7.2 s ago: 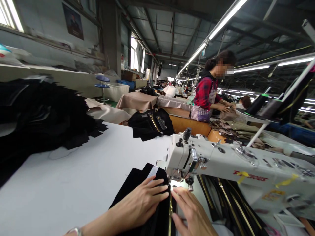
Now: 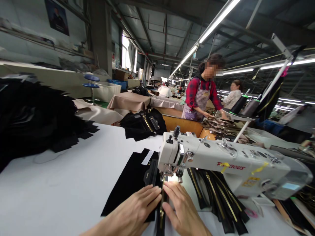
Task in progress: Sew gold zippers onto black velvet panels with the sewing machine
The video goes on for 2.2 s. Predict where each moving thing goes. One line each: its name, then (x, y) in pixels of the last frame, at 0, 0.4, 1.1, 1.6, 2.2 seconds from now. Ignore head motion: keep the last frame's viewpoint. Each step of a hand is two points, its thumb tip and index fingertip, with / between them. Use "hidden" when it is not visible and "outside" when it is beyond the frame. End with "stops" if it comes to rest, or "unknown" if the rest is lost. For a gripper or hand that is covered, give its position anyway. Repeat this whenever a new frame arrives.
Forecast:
black velvet panel: (131, 187) (133, 182) (136, 175) (137, 174) (138, 168)
gold zipper with black tape: (162, 203) (162, 199) (165, 191) (164, 190) (164, 186)
left hand: (140, 221)/(163, 199) (142, 211)/(164, 192) (149, 197)/(160, 195) (153, 198)/(161, 199) (154, 191)/(161, 194)
right hand: (165, 205)/(161, 188) (165, 203)/(162, 186) (173, 204)/(162, 203) (172, 207)/(161, 206) (171, 204)/(161, 194)

